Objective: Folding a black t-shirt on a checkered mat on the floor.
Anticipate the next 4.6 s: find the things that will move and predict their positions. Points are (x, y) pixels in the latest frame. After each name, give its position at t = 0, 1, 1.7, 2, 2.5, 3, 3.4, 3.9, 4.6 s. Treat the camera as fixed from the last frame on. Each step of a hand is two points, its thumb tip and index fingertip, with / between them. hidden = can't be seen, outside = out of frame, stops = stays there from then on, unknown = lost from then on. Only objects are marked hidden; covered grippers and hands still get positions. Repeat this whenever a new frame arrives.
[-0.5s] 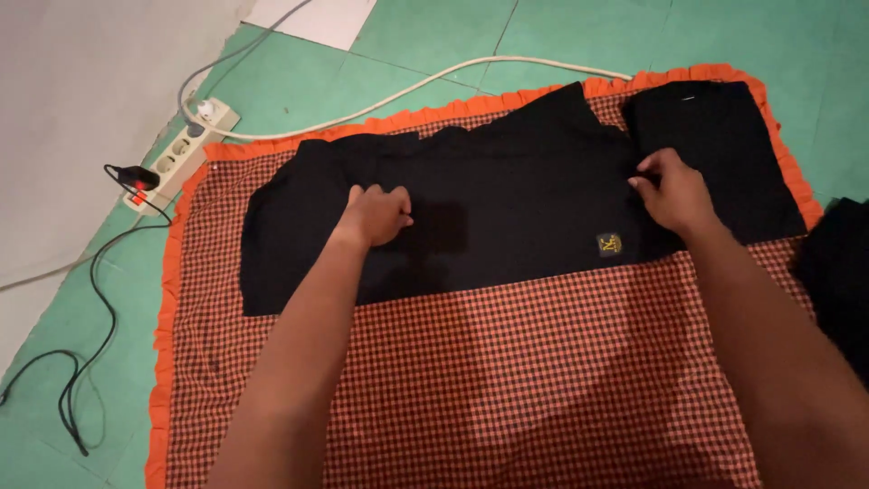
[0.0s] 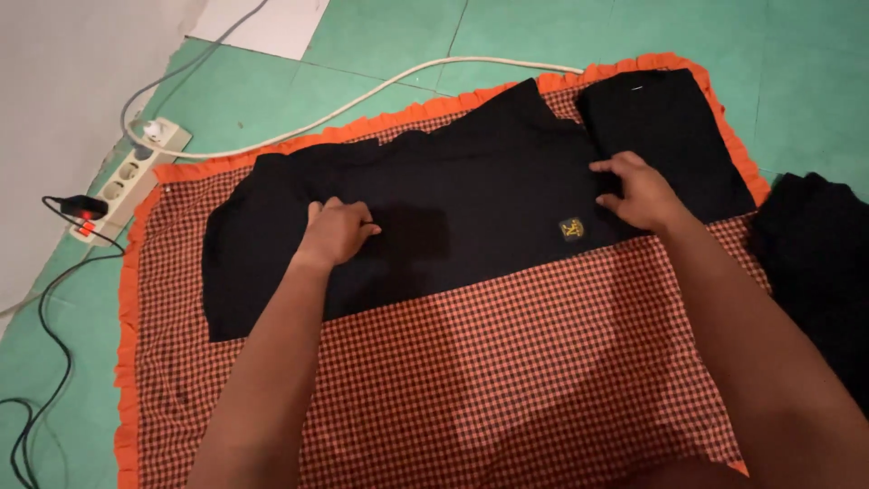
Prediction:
left hand: (374, 229)/(364, 229) (373, 227)/(362, 228) (436, 290)/(404, 245) (325, 328)/(297, 282) (235, 338)/(246, 304) (322, 257)/(335, 220) (325, 223)/(322, 229) (406, 280)/(385, 242) (410, 279)/(379, 241)
right hand: (601, 202)/(594, 171) (612, 223)/(591, 172) (556, 248)/(569, 195) (594, 249)/(579, 220) (584, 257)/(576, 213) (572, 261)/(568, 208) (579, 261)/(568, 215) (464, 263)/(454, 222) (564, 177)/(582, 140)

